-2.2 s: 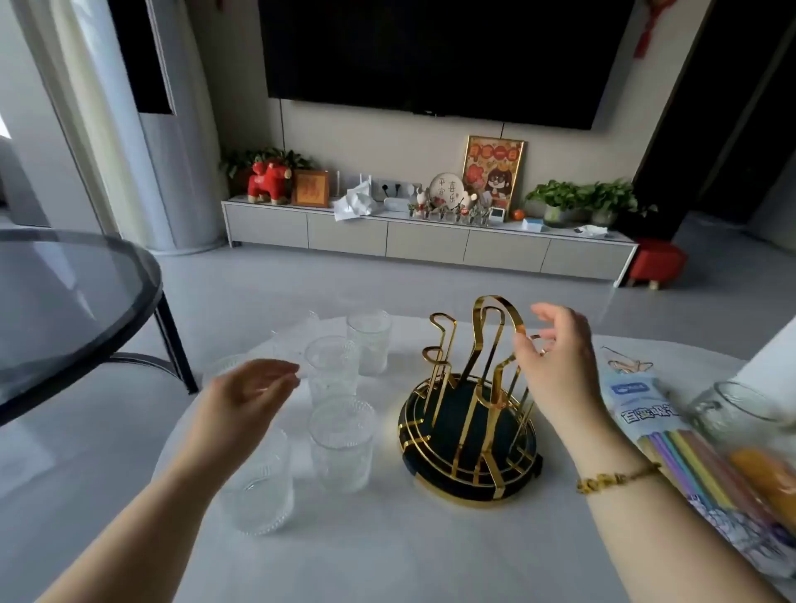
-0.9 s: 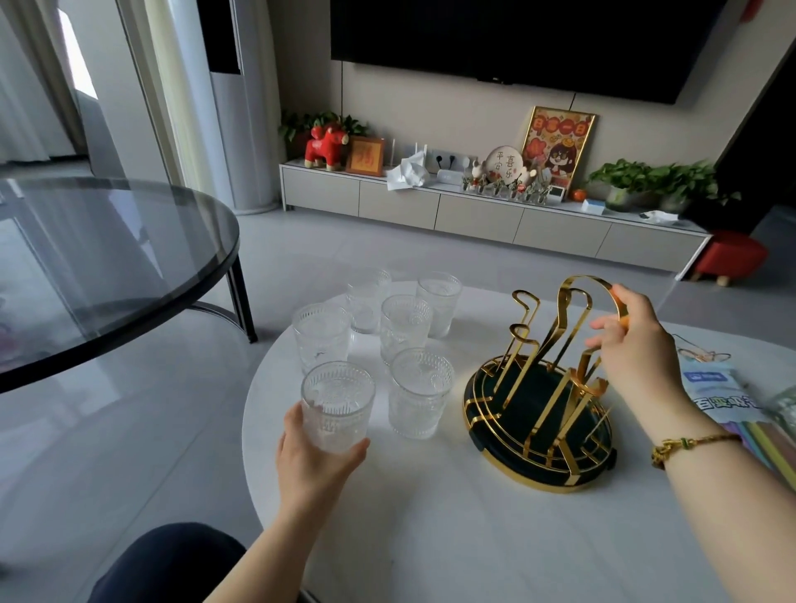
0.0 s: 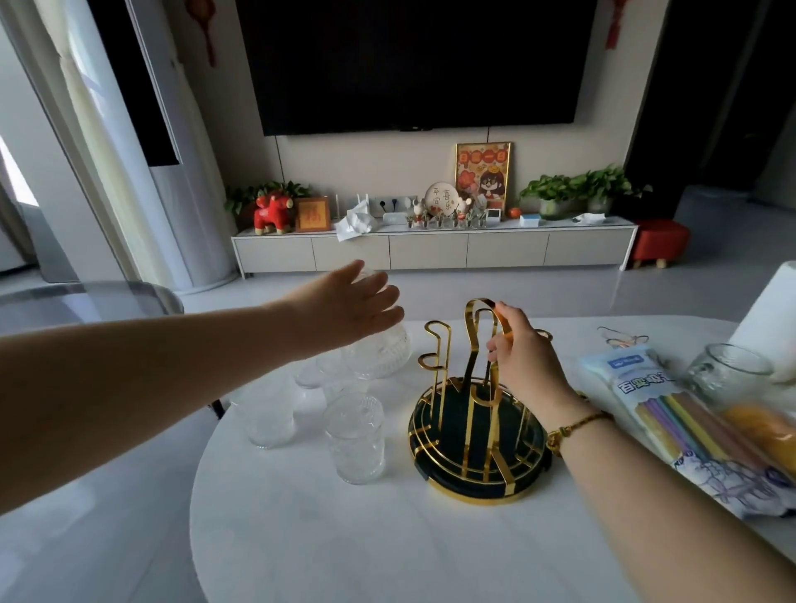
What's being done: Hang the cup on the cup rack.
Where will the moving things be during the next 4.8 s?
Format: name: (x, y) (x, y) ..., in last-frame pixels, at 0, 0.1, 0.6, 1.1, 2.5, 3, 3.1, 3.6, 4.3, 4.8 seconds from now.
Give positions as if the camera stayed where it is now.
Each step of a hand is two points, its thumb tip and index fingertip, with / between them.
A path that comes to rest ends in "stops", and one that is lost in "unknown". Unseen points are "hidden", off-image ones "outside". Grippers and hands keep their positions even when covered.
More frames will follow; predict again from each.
clear ribbed glass cup: (377, 338) (404, 341) (432, 383) (435, 401) stops
clear ribbed glass cup: (356, 439) (356, 439) (356, 439) (356, 439) (355, 428) (351, 347) (358, 333) (400, 284) (433, 336) (434, 345)
left hand: (336, 319)/(402, 301) (362, 317)/(431, 301) (373, 383)/(428, 367) (365, 407)/(424, 389) (384, 454)/(337, 416) (363, 391)/(333, 324) (361, 373)/(342, 301) (374, 293)/(430, 251) (410, 327)/(460, 333) (394, 358)/(441, 357)
right hand: (497, 331)/(493, 297) (498, 331)/(494, 297) (497, 330)/(494, 296) (498, 330)/(496, 294) (481, 296)/(481, 286) (485, 307)/(479, 289) (485, 310)/(480, 290) (484, 313)/(476, 291) stops

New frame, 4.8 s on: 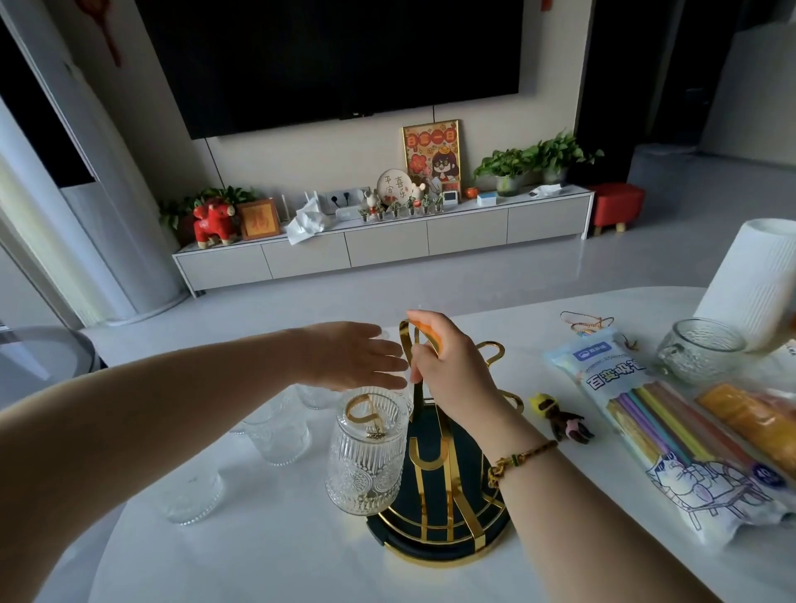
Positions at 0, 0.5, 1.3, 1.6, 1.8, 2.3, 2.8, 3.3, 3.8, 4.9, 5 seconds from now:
gold and green cup rack: (438, 472) (438, 473) (434, 471) (434, 471) (429, 474) (415, 478) (407, 480) (412, 484) (425, 482) (440, 480) (440, 481)
clear ribbed glass cup: (187, 491) (187, 491) (187, 491) (187, 491) (187, 491) (169, 476) (166, 473) (103, 427) (285, 428) (413, 492) (413, 496)
left hand: (322, 396)/(379, 387) (350, 369)/(401, 355) (398, 369)/(378, 329) (357, 338)/(345, 318) (219, 373)/(217, 358) (217, 486)/(133, 493) (204, 487)/(140, 494) (140, 468)/(93, 412) (273, 460)/(260, 357) (423, 488)/(434, 399) (422, 482)/(435, 401)
right hand: (415, 338)/(404, 307) (416, 338)/(404, 308) (416, 337)/(406, 305) (420, 339)/(408, 307) (421, 343)/(408, 307) (417, 337)/(404, 306) (408, 335)/(400, 307) (397, 336)/(401, 324) (411, 343)/(412, 325) (417, 343)/(417, 318) (417, 343)/(417, 318)

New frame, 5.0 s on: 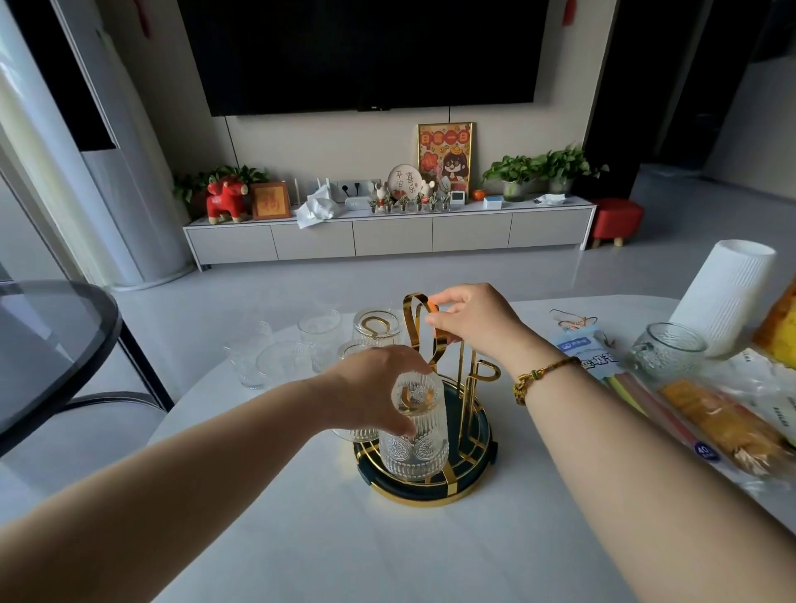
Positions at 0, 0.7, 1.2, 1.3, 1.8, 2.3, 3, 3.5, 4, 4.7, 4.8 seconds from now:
gold and green cup rack: (433, 425) (432, 426) (412, 406) (410, 404) (403, 408) (397, 405) (398, 404) (402, 410) (390, 407) stops
clear ribbed glass cup: (413, 425) (414, 426) (388, 404) (388, 405) (385, 328) stops
clear ribbed glass cup: (286, 367) (286, 367) (286, 367) (286, 367) (286, 367) (286, 375) (271, 382) (258, 397) (264, 390) (289, 337) (294, 335)
left hand: (419, 422)/(434, 362) (436, 412)/(397, 345) (400, 397)/(385, 329) (400, 404)/(385, 327) (266, 400)/(265, 381) (312, 400)/(260, 375) (295, 399)/(272, 375) (276, 433)/(265, 389) (274, 424)/(262, 375) (280, 367)/(276, 301) (280, 362)/(280, 296)
right hand: (424, 312)/(425, 293) (423, 314)/(426, 291) (432, 293)/(411, 273) (432, 297)/(404, 276) (409, 294)/(395, 289) (420, 294)/(394, 283) (421, 300)/(390, 294) (418, 310)/(414, 307) (398, 302)/(413, 306) (384, 306)/(403, 315) (382, 306)/(399, 321)

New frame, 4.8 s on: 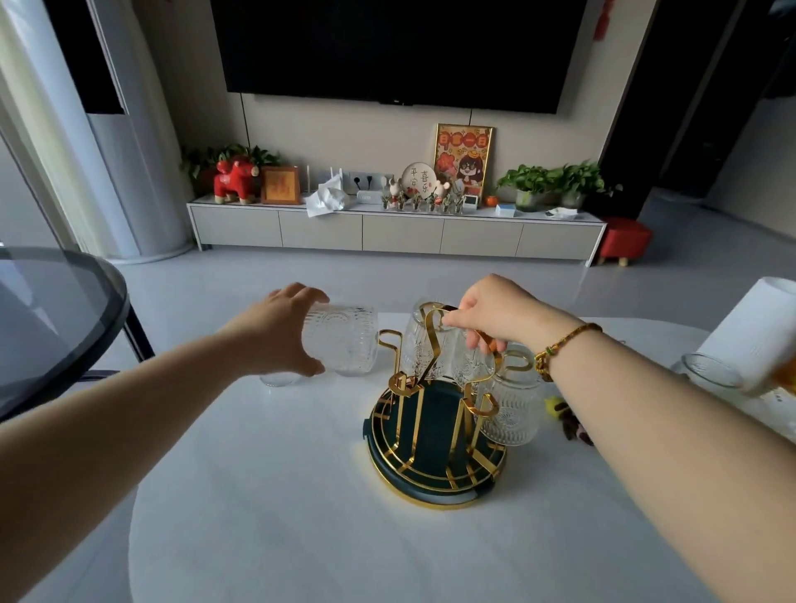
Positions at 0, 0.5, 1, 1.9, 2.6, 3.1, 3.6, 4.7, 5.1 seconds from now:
gold and green cup rack: (437, 424) (447, 424) (453, 419) (449, 423) (427, 424) (418, 420) (425, 426) (453, 431) (455, 430)
clear ribbed glass cup: (338, 338) (383, 346) (396, 362) (388, 364) (385, 353) stops
clear ribbed glass cup: (281, 374) (281, 374) hidden hidden (271, 347) (274, 345) (272, 310) (403, 412) (398, 423)
left hand: (324, 366)/(327, 296) (362, 363)/(395, 307) (388, 381)/(405, 321) (383, 374)/(391, 307) (305, 372)/(262, 348) (296, 368)/(257, 352) (279, 351)/(240, 297) (393, 385)/(435, 385) (362, 423)/(421, 410)
right hand: (438, 317)/(455, 335) (440, 313)/(453, 341) (440, 309)/(452, 338) (442, 311)/(445, 328) (436, 296)/(429, 307) (438, 301)/(428, 310) (441, 302)/(429, 292) (470, 317)/(455, 297) (470, 318)/(455, 297)

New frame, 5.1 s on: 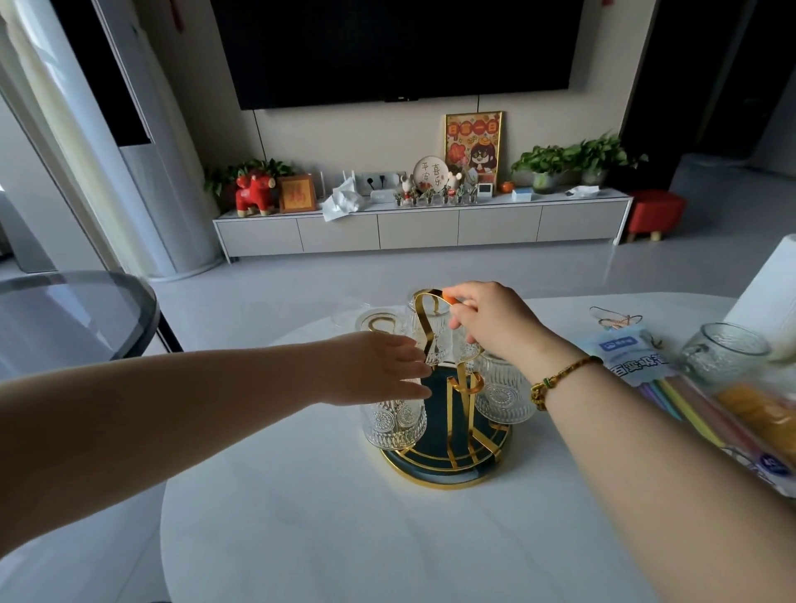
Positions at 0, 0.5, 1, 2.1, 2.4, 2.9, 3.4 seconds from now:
gold and green cup rack: (445, 408) (442, 405) (424, 397) (423, 404) (434, 409) (448, 416) (450, 409)
clear ribbed glass cup: (350, 333) (350, 333) (350, 333) (287, 306) (355, 349) (455, 372) (474, 421)
left hand: (357, 407)/(413, 391) (347, 295)/(352, 288) (357, 368)/(323, 327) (298, 354)/(274, 285) (339, 387)/(371, 289) (414, 358)/(493, 326) (453, 398)/(504, 397)
right hand: (452, 298)/(439, 279) (450, 302)/(438, 280) (448, 307)/(433, 282) (447, 304)/(437, 282) (452, 313)/(442, 291) (458, 315)/(451, 324) (463, 319)/(457, 303)

